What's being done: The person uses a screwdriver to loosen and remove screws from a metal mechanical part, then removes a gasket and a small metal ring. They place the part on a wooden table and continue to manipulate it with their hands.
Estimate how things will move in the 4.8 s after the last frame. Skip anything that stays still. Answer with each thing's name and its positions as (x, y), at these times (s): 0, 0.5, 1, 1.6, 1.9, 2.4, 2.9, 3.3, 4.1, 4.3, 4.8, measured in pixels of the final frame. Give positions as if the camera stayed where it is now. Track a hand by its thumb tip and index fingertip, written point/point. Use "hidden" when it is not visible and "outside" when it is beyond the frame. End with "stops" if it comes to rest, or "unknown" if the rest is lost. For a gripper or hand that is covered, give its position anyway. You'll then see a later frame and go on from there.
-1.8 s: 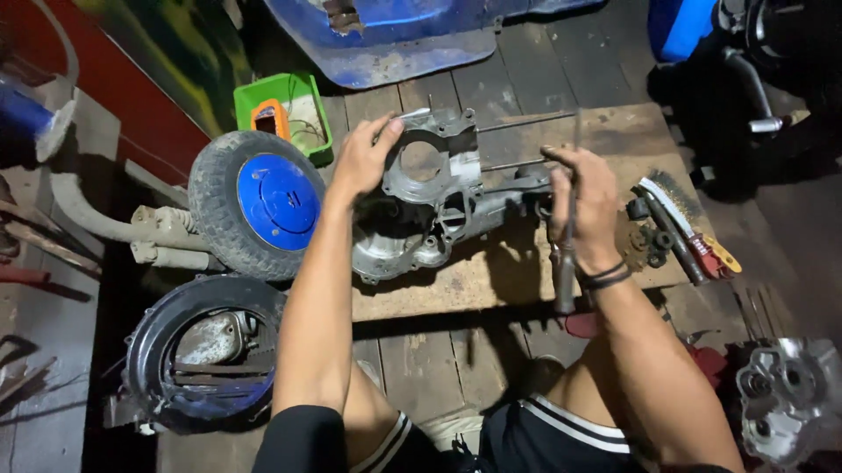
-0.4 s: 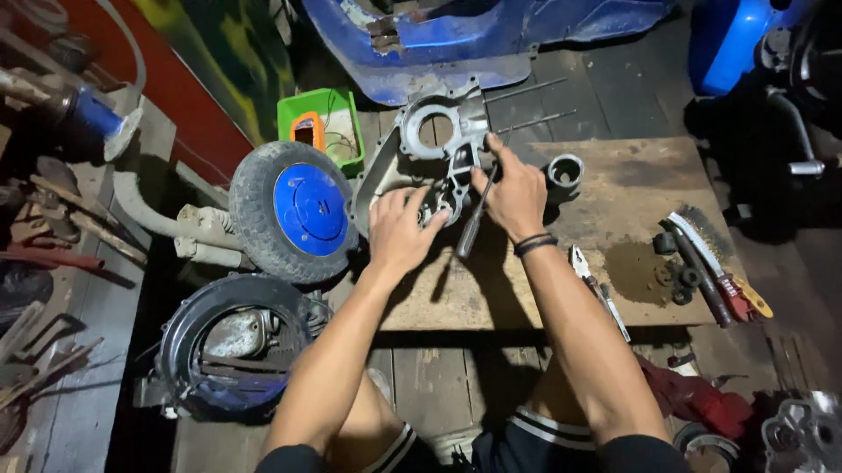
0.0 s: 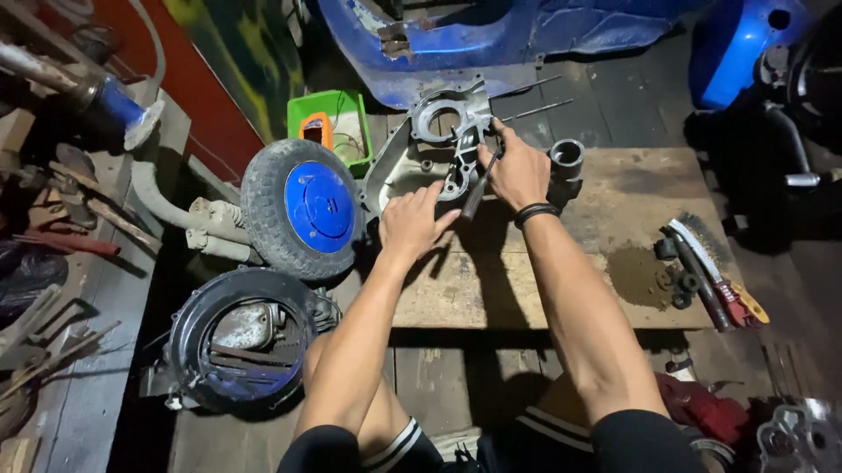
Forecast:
grey metal engine crankcase: (445, 155) (449, 154) (453, 163) (457, 163) (455, 164) stops
long dark-handled screwdriver: (482, 181) (524, 238) (501, 119) (494, 113) (490, 116) (491, 115) (490, 112) (486, 113) (486, 115) (486, 120) (532, 177)
left hand: (457, 214)/(441, 184) (441, 202)/(433, 194) (440, 223)/(435, 213) (443, 224)/(440, 221) stops
right hand: (480, 148)/(494, 124) (560, 202)/(545, 162) (506, 122)/(505, 116) (502, 123)/(494, 105) (507, 121)/(492, 104) (508, 117)/(493, 104) (504, 116)/(492, 104) (503, 115)/(490, 105) (503, 115)/(490, 107) (500, 119)/(493, 117) (565, 178)/(563, 177)

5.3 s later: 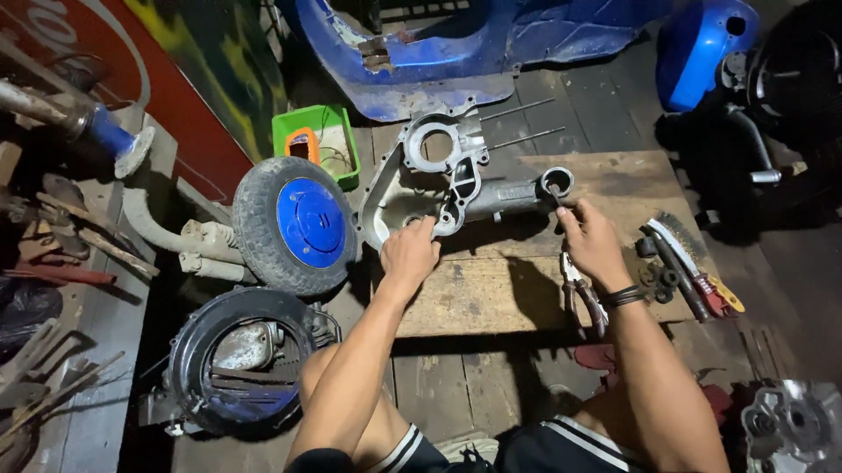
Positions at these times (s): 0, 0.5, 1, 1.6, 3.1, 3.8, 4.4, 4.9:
grey metal engine crankcase: (443, 181) (442, 181) (440, 179) (439, 176) (438, 161) stops
long dark-handled screwdriver: (567, 243) (600, 243) (604, 244) (611, 250) (625, 250) (629, 243) (632, 239) (620, 240)
small dark metal ring: (559, 201) (604, 196) (614, 199) (627, 198) (634, 200) (634, 199) (634, 198) (619, 195)
left hand: (434, 243)/(431, 226) (433, 241)/(431, 225) (434, 240)/(433, 222) (433, 238)/(432, 218) (426, 191)/(420, 176) (430, 184)/(417, 164) (429, 172)/(413, 151) (428, 166)/(410, 149)
right hand: (562, 213)/(562, 214) (602, 199)/(604, 193) (605, 200)/(607, 204) (619, 204)/(626, 198) (632, 206)/(633, 202) (633, 205)/(633, 201) (631, 202)/(635, 203) (615, 202)/(621, 202)

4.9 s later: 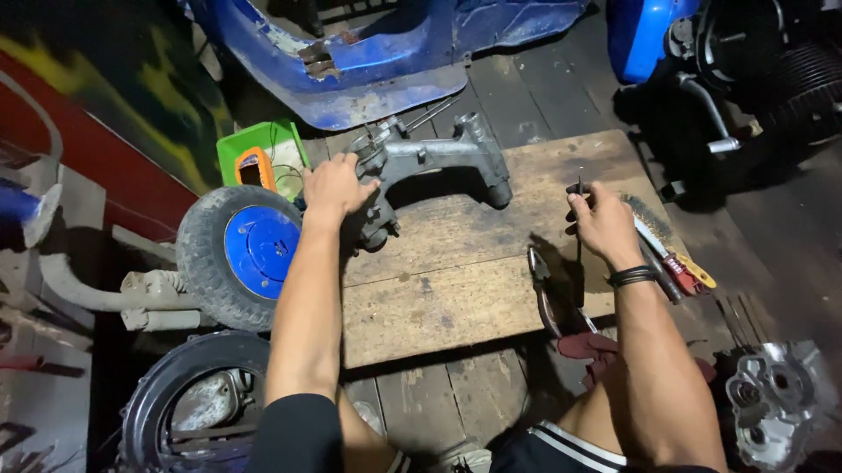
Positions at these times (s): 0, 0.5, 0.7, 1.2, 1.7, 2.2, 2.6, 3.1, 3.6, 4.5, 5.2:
long dark-handled screwdriver: (579, 242) (565, 245) (562, 250) (550, 259) (521, 269) (484, 272) (482, 285) (469, 292) stops
small silver wrench: (577, 375) (577, 375) (577, 375) (577, 375) (577, 375) (577, 375) (577, 375) (577, 375) (577, 375) (512, 359) (306, 317)
small dark metal ring: (576, 189) (560, 193) (556, 191) (542, 196) (507, 205) (476, 231) (493, 231) hidden hidden hidden hidden
left hand: (375, 182)/(354, 165) (351, 187)/(332, 171) (332, 184)/(318, 165) (407, 295)/(411, 287) (403, 292)/(403, 288) (406, 298)/(401, 297) (418, 299)/(414, 295) (432, 301)/(441, 290) (468, 307)/(467, 300) (368, 255)/(361, 234) (348, 251)/(321, 206)
right hand: (572, 198)/(579, 196) (554, 199)/(565, 203) (550, 199)/(561, 201) (534, 207)/(539, 202) (497, 216)/(504, 211) (472, 239)/(481, 234) (485, 241)/(495, 224) (577, 229)/(586, 233) (627, 294)/(634, 294) (548, 270)/(557, 256) (404, 233)/(414, 228)

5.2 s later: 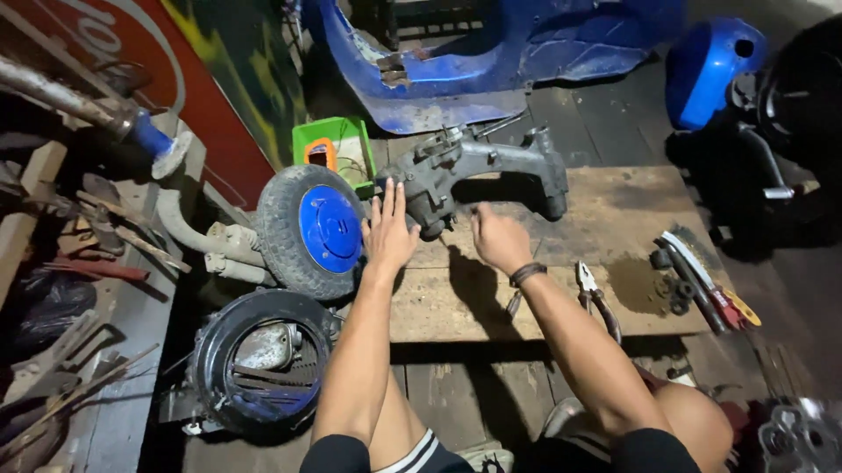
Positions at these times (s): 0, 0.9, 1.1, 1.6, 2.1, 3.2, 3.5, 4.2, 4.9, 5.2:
small silver wrench: (467, 217) (448, 176) (446, 181) (439, 213) (439, 190) (428, 208) (430, 207) (415, 185) (431, 184) (428, 190)
left hand: (417, 229)/(401, 184) (417, 223)/(397, 179) (416, 221)/(396, 178) (416, 223)/(397, 179) (416, 222)/(396, 178) (407, 215)/(391, 173) stops
right hand: (472, 219)/(480, 218) (452, 192)/(457, 189) (459, 190)/(468, 190) (460, 230)/(458, 228) (453, 198)/(456, 193) (461, 236)/(462, 220) (466, 225)/(458, 219) (452, 204)/(453, 193) (466, 193)/(460, 189) (465, 211)/(468, 209)

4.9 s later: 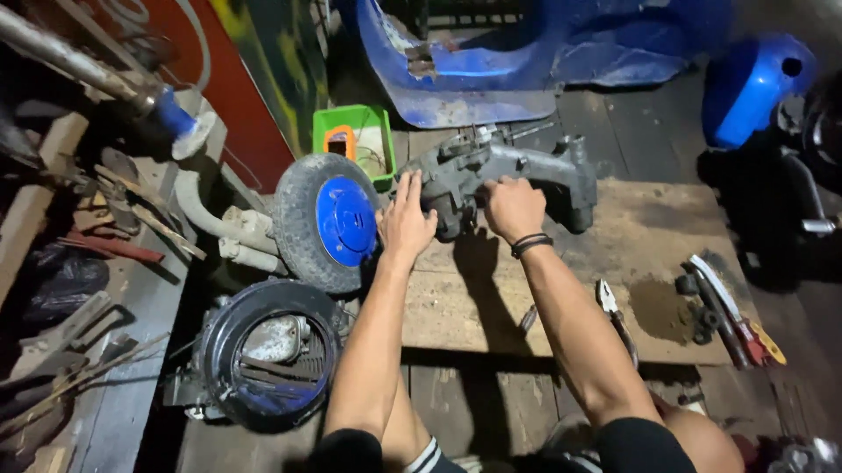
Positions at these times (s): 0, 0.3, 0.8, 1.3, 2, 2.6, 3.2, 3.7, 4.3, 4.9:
grey metal engine crankcase: (484, 172) (485, 171) (485, 172) (484, 173) (482, 171) (483, 171) (484, 171) (488, 168) (495, 171) (502, 172)
small silver wrench: (483, 200) (483, 211) (478, 210) (477, 214) (475, 233) (504, 207) (445, 248) (459, 245) hidden hidden
left hand: (432, 215)/(419, 171) (434, 215)/(419, 171) (433, 215)/(420, 171) (434, 215)/(420, 172) (431, 217)/(418, 172) (431, 215)/(418, 172) (412, 214)/(418, 173) (419, 212)/(420, 173) (433, 206)/(423, 172) (442, 206)/(436, 179)
right hand: (494, 197)/(488, 193) (492, 217)/(495, 215) (484, 206)/(484, 206) (483, 208)/(483, 212) (477, 240)/(481, 239) (506, 218)/(509, 211) (457, 244)/(461, 240) (471, 253)/(475, 247) (530, 171)/(523, 186) (534, 162)/(535, 179)

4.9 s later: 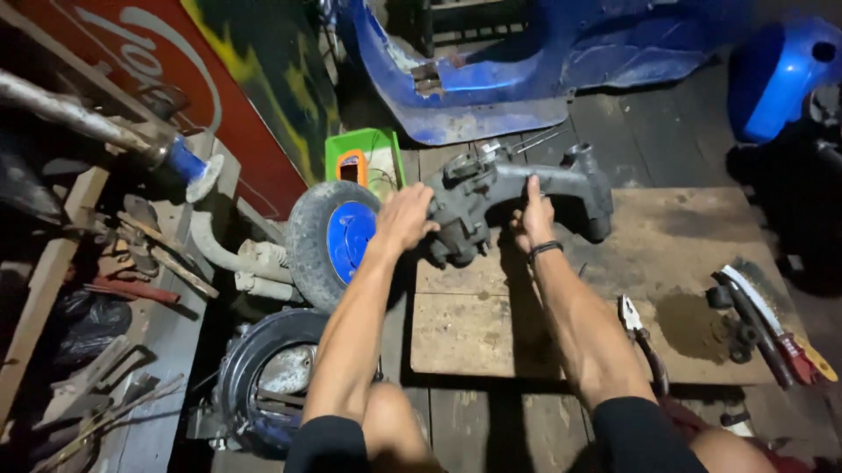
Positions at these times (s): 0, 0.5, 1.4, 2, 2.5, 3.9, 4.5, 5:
grey metal engine crankcase: (497, 189) (491, 214) (486, 231) stops
small silver wrench: hidden hidden (521, 278) (517, 299) (486, 312) (524, 271) (525, 280) (484, 322)
left hand: (437, 229)/(429, 202) (480, 275)/(464, 246) (447, 274)/(435, 275) (445, 285)/(442, 281) stops
right hand: (531, 177)/(535, 193) (523, 171)/(530, 184) (520, 289)/(527, 285) (510, 295)/(516, 290) (490, 316)/(491, 307) (512, 285)/(513, 285) (524, 287)/(531, 295) (484, 326)/(486, 317)

